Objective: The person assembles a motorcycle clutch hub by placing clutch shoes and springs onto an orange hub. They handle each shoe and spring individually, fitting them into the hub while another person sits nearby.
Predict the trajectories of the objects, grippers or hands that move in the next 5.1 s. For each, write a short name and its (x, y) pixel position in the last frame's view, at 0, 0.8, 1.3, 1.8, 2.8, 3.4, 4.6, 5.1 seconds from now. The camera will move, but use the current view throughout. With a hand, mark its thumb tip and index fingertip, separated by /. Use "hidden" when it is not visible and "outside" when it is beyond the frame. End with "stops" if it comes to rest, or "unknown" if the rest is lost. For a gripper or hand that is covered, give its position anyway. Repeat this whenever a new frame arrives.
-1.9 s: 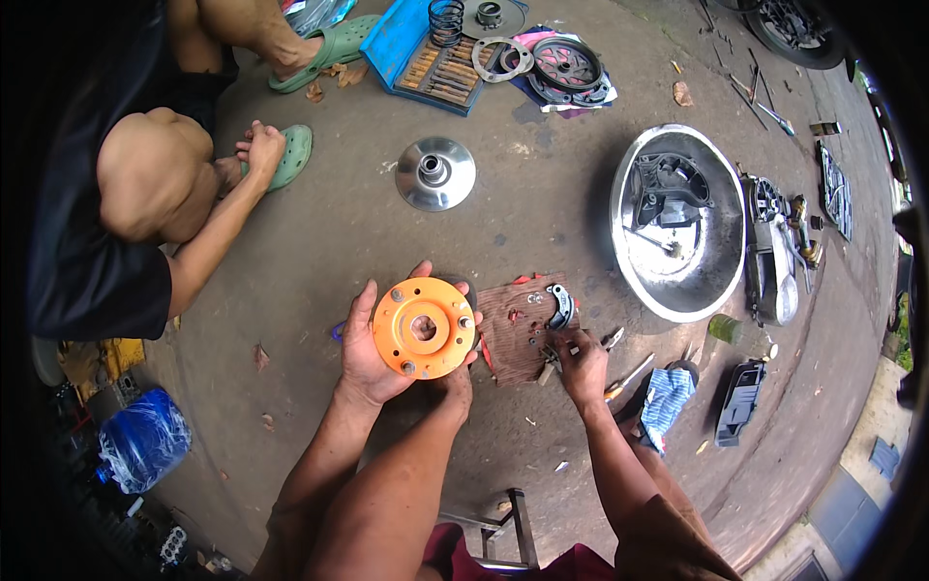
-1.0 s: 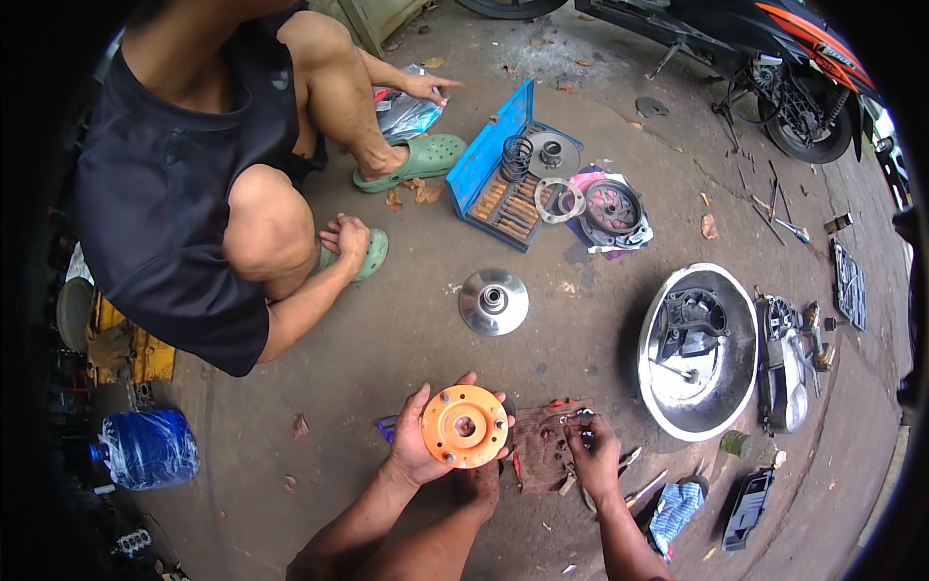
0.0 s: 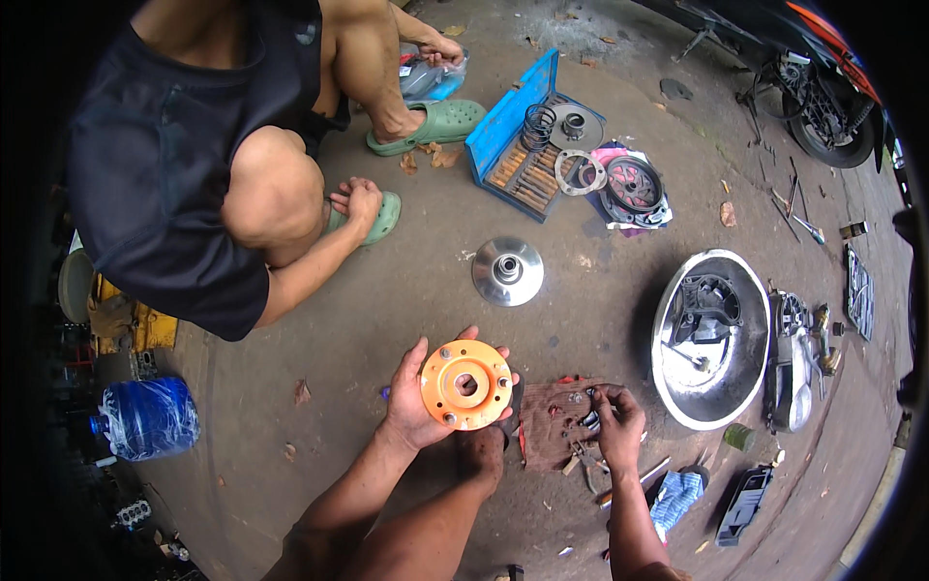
orange clutch hub plate: (466, 385) (454, 376) (445, 373) (436, 370) (452, 388) (473, 397) (502, 389) (488, 409)
blue grease sachet: hidden hidden (463, 30) (463, 30) (602, 285) (606, 325) (527, 355) (517, 283)
left hand: (419, 336)/(478, 328) (403, 330)/(463, 318) (391, 328)/(452, 314) (383, 328)/(440, 314) (397, 343)/(462, 333) (430, 351)/(489, 343) (519, 362)/(524, 336) (475, 371)/(494, 375)
right hand: (598, 395)/(597, 395) (589, 399)/(591, 396) (581, 302)/(583, 309) (563, 197)/(577, 171) (629, 263)/(610, 250) (617, 297)/(606, 284) (549, 342)/(545, 345) (533, 284)/(530, 261)

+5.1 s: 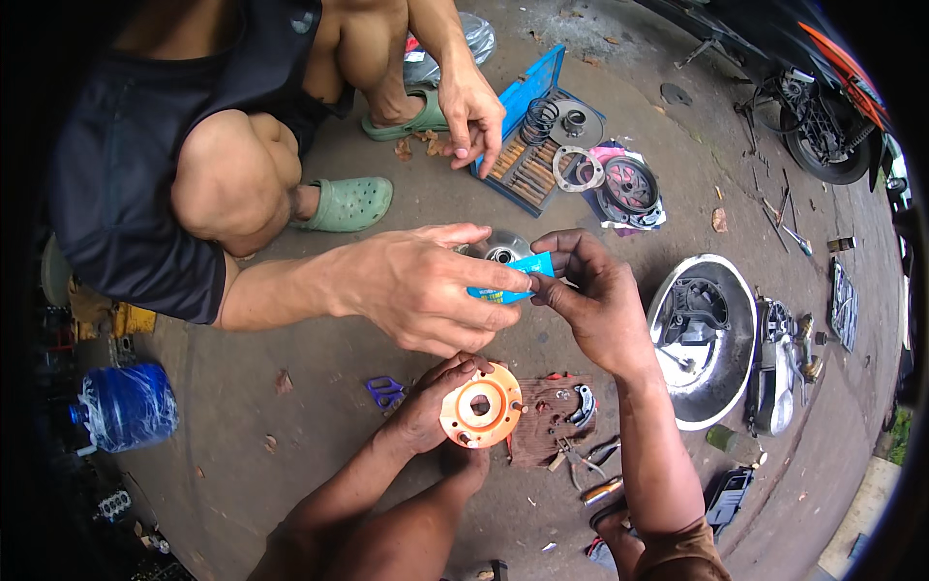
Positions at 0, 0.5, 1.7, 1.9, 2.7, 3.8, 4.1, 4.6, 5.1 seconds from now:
orange clutch hub plate: (480, 405) (480, 404) (476, 406) (471, 408) (472, 410) (465, 414) stops
blue grease sachet: (514, 277) (484, 239) (484, 239) (484, 239) (484, 239) (511, 257) (528, 253) (536, 277) (558, 323)
left hand: (469, 366)/(487, 370) (466, 364)/(486, 371) (454, 364)/(482, 375) (447, 365)/(475, 375) (446, 364)/(475, 378) (437, 366)/(467, 377) (435, 365)/(466, 379) stops
right hand: (535, 279)/(533, 256) (527, 249)/(535, 216) (557, 305)/(556, 292) (562, 309)/(558, 299) (552, 319)/(547, 313) (503, 260)/(496, 244) (518, 255)/(514, 244) (525, 277)/(517, 268) (561, 323)/(565, 311)

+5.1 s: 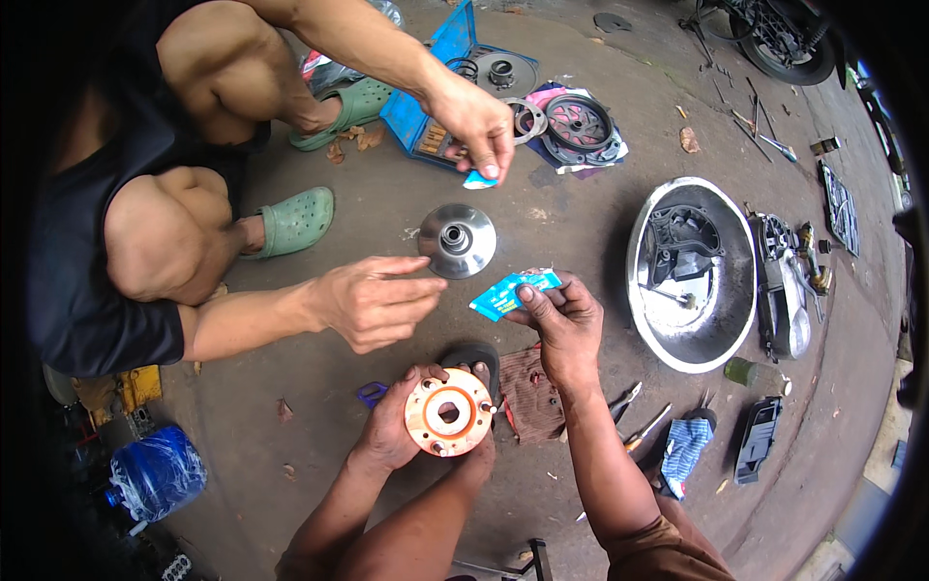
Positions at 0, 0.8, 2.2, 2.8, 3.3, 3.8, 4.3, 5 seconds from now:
orange clutch hub plate: (449, 413) (449, 407) (428, 399) (433, 391) (458, 369) (455, 370) (442, 375) (462, 387)
blue grease sachet: (514, 293) (526, 305) (484, 300) (498, 285) stops
left hand: (403, 367)/(443, 378) (400, 361)/(441, 371) (372, 351)/(415, 357) (374, 346)/(420, 338) (376, 326)/(459, 290) (378, 329)/(450, 290) (371, 384)/(447, 300) (463, 462)/(485, 335)
right hand: (524, 290)/(527, 276) (534, 303)/(539, 288) (500, 296)/(510, 248) (515, 288)/(537, 236) (524, 416)/(524, 345) (510, 406)/(528, 330) (520, 430)/(517, 348) (518, 406)/(511, 333)

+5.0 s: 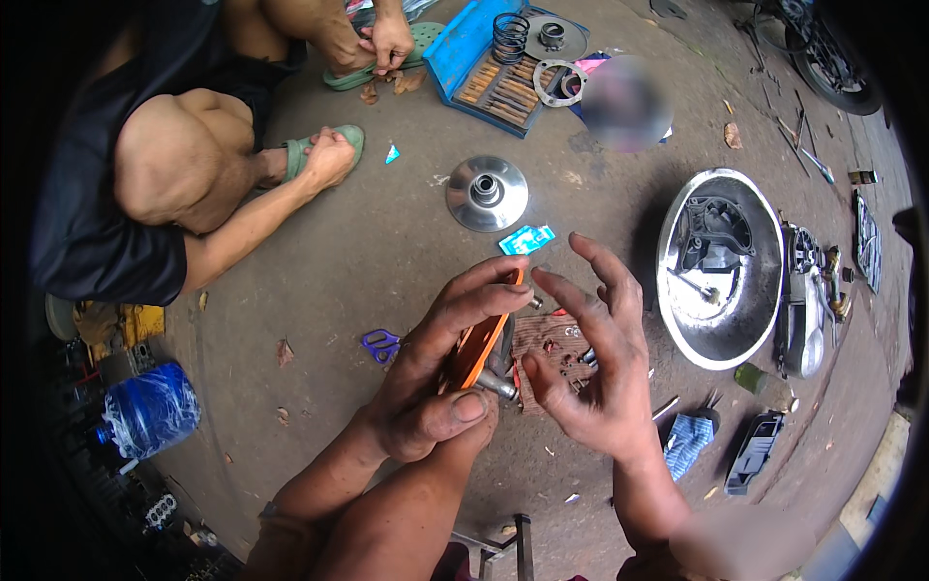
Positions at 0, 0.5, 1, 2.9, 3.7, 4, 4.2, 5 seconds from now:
orange clutch hub plate: (485, 334) (468, 345) (458, 343) (489, 341) (495, 331) (491, 329) (485, 319) (481, 342)
dark curved clutch shoe: hidden hidden hidden (599, 338) (578, 340) (570, 350) (538, 346) (532, 296)
left hand: (475, 419)/(516, 281) (440, 382)/(466, 249) (380, 281)/(459, 256) (449, 286)/(511, 281) (444, 280)/(515, 260) (436, 268)/(511, 254) (430, 265)/(501, 244) (409, 303)/(489, 264)
right hand: (536, 368)/(540, 286) (528, 369)/(513, 313) (531, 358)/(513, 331) (599, 355)/(651, 326) (572, 361)/(635, 299) (587, 358)/(622, 294) (609, 376)/(638, 323) (540, 318)/(635, 264)

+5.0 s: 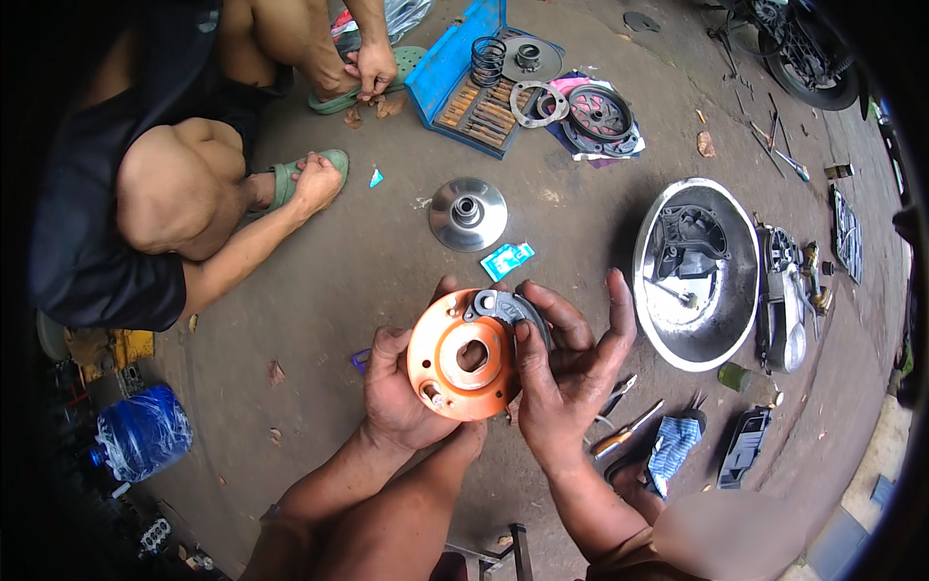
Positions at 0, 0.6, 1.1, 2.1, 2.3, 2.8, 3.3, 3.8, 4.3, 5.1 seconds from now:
orange clutch hub plate: (469, 356) (426, 367) (403, 352) (447, 350) (454, 352) (474, 362) (469, 372) (402, 355) (406, 352) (415, 356)
dark curved clutch shoe: (514, 311) (423, 308) (389, 288) (442, 284) (456, 285) (488, 300) (480, 303) (390, 289) (400, 288) (408, 291)
small rubber damper ring: hidden hidden hidden hidden (560, 353) (517, 340) (514, 348) (434, 326) (439, 325) (448, 329)
left hand: (400, 322)/(473, 282) (359, 314)/(428, 284) (340, 304)/(417, 287) (384, 297)/(459, 278) (389, 299)/(454, 265) (413, 305)/(479, 273) (397, 308)/(475, 273) (334, 308)/(400, 273) (329, 306)/(400, 268) (345, 309)/(411, 274)
right hand: (522, 330)/(610, 276) (562, 277)/(575, 251) (540, 261)/(550, 237) (571, 371)/(587, 345) (568, 362)/(599, 320) (527, 341)/(549, 288) (553, 343)/(577, 281) (548, 281)/(564, 260) (526, 259)/(528, 237) (524, 285)/(523, 269)

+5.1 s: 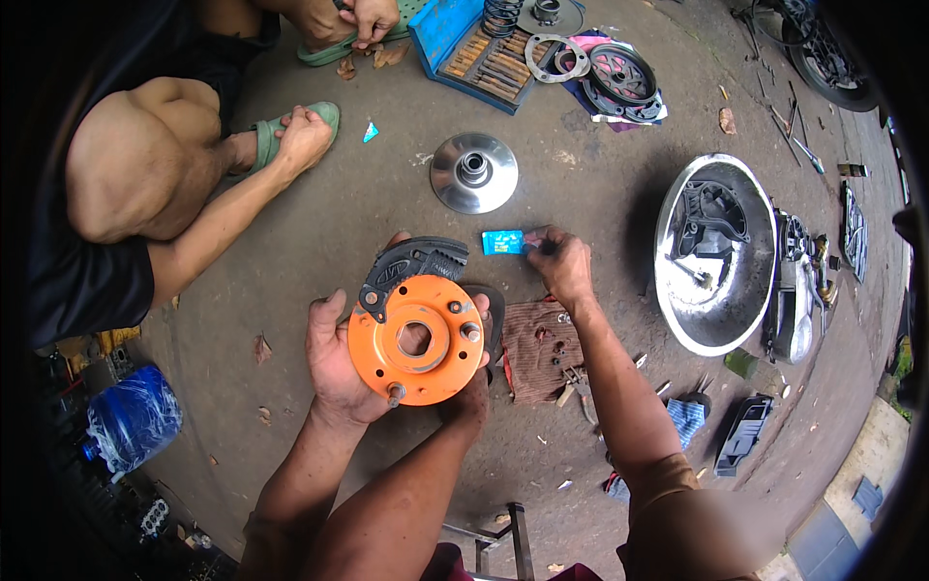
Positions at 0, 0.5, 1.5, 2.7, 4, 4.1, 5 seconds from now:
orange clutch hub plate: (415, 338) (418, 336) (419, 334) (448, 342) (444, 342) (444, 343) (457, 353)
blue grease sachet: (509, 243) (511, 234) (506, 224) (512, 232) stops
dark curved clutch shoe: (408, 261) (412, 257) (414, 256) (450, 260) (453, 264) (453, 266) (467, 269)
small rubber damper ring: (454, 306) (457, 303) (456, 301) (499, 307) (493, 303) (492, 304) (507, 316)
left hand: (333, 284)/(411, 241) (336, 278)/(446, 263) (341, 281)/(448, 266) (353, 292)/(448, 230) (358, 323)/(442, 225) (360, 324)/(443, 224) (366, 305)/(468, 238)
right hand: (532, 253)/(531, 236) (532, 244)/(536, 227) (525, 244)/(530, 229) (535, 375)/(515, 303) (531, 369)/(534, 302) (531, 369)/(535, 301) (571, 310)/(600, 212)

